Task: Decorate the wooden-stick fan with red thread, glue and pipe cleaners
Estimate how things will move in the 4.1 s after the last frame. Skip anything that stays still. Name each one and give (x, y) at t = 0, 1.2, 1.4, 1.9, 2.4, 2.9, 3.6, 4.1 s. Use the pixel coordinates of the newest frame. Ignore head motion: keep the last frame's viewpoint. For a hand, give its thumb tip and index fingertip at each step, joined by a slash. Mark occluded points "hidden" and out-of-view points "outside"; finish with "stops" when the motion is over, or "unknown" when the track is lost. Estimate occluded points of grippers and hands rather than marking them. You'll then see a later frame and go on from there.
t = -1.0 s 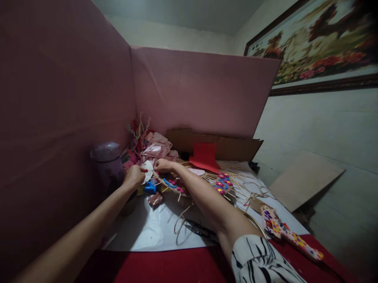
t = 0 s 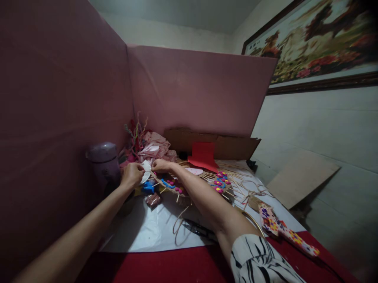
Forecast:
decorated wooden-stick fan: (197, 181) (197, 181) (197, 181) (197, 181) (196, 181) (185, 186) (189, 183) (189, 183)
left hand: (144, 171)/(145, 172) (145, 172)/(146, 173) (145, 172)/(145, 173) (140, 173)/(143, 167) (144, 185)/(146, 184) (179, 206)/(180, 212) (207, 239)/(207, 250) (206, 247)/(209, 250)
right hand: (153, 172)/(156, 174) (153, 172)/(155, 175) (153, 172)/(155, 175) (153, 171)/(155, 174) (151, 166)/(153, 170) (205, 169)/(199, 179) (240, 195)/(236, 199) (229, 208)/(227, 208)

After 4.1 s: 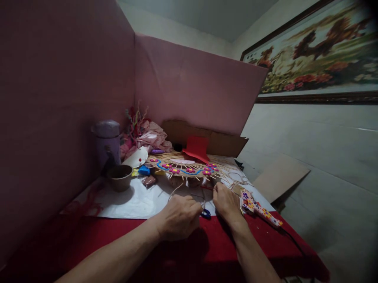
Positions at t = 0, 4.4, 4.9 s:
right hand: (216, 190)/(214, 191) (141, 130)/(142, 130) (142, 131)/(142, 131)

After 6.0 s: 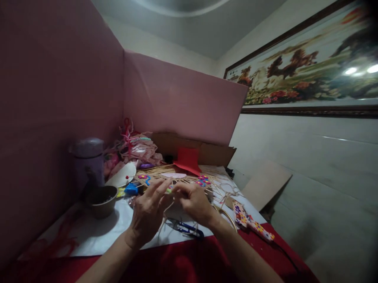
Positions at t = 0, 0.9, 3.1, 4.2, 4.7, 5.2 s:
green pipe cleaner: (169, 190) (176, 206) (171, 208) stops
left hand: (166, 194)/(172, 184) (170, 203)/(170, 213) (132, 171)/(132, 175) (132, 174)/(126, 177) (128, 176)/(128, 178) (131, 175)/(129, 178)
right hand: (176, 192)/(173, 196) (181, 207)/(180, 209) (182, 212)/(174, 213) stops

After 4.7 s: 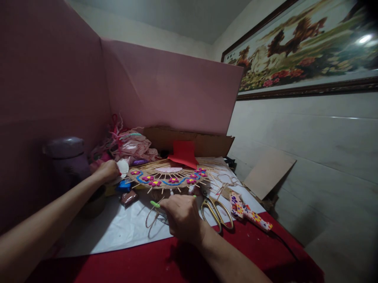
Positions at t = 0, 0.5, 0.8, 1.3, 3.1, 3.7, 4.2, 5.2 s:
green pipe cleaner: (156, 204) (156, 204) (156, 204) (160, 201) (167, 194) (167, 195) (176, 190) (124, 174)
decorated wooden-stick fan: (168, 177) (168, 177) (168, 177) (168, 177) (170, 176) (170, 181) (169, 184) (166, 185)
left hand: (119, 174)/(119, 176) (121, 173)/(120, 176) (121, 173)/(119, 176) (118, 172)/(120, 174) (131, 169)/(132, 171) (137, 173)/(129, 178) (129, 169)/(130, 173) (125, 195)/(125, 190)
right hand: (167, 209)/(161, 210) (167, 209)/(161, 210) (166, 209)/(161, 210) (170, 207)/(163, 207) (173, 199)/(170, 200) (174, 200)/(169, 201) (182, 196)/(178, 196) (126, 181)/(128, 182)

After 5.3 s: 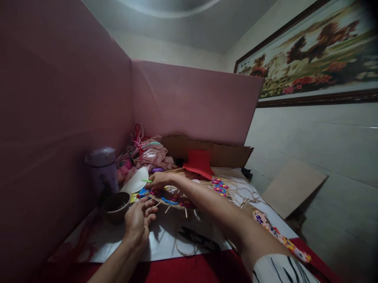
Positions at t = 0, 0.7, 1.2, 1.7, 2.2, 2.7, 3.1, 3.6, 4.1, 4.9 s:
small red bead: (139, 197) (139, 197) (146, 194) (148, 193) (149, 193) (149, 193) hidden hidden hidden (145, 190)
left hand: (148, 204)/(149, 197) (142, 198)/(146, 195) (146, 196)/(147, 193) (145, 195)/(146, 193) (146, 195)/(147, 192) (146, 193)/(149, 191) (146, 192)/(149, 191) (146, 193)/(149, 191) (146, 193)/(149, 192) (142, 191)/(147, 192)
right hand: (148, 189)/(149, 190) (156, 190)/(155, 190) (155, 191)/(155, 191) (155, 192)/(154, 190) (154, 193)/(154, 190) stops

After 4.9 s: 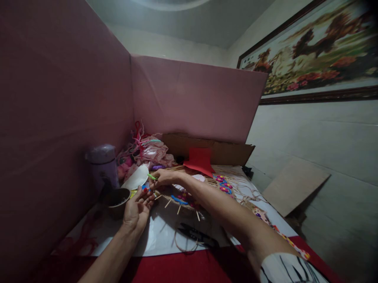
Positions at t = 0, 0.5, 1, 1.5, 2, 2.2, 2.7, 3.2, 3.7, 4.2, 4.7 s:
green pipe cleaner: (152, 178) (154, 176) (174, 161) (192, 202) (193, 208) (193, 207) (196, 204) (184, 209) (194, 207) (181, 190) (167, 210)
left hand: (142, 188)/(147, 189) (139, 195)/(147, 194) (156, 191)/(150, 197) (181, 220)/(183, 221) (186, 234)/(187, 242) (186, 231)/(182, 240) (186, 228)/(183, 237) (170, 208)/(167, 213) (178, 220)/(179, 223) (170, 215)/(174, 220) (167, 214)/(169, 216)
right hand: (151, 191)/(153, 187) (154, 185)/(155, 186) (166, 163)/(162, 171) (193, 190)/(187, 200) (194, 196)/(182, 196) (194, 196)/(182, 198) (195, 193)/(185, 192) (182, 207)/(173, 212) (195, 196)/(184, 200) (181, 224)/(164, 215) (173, 222)/(168, 223)

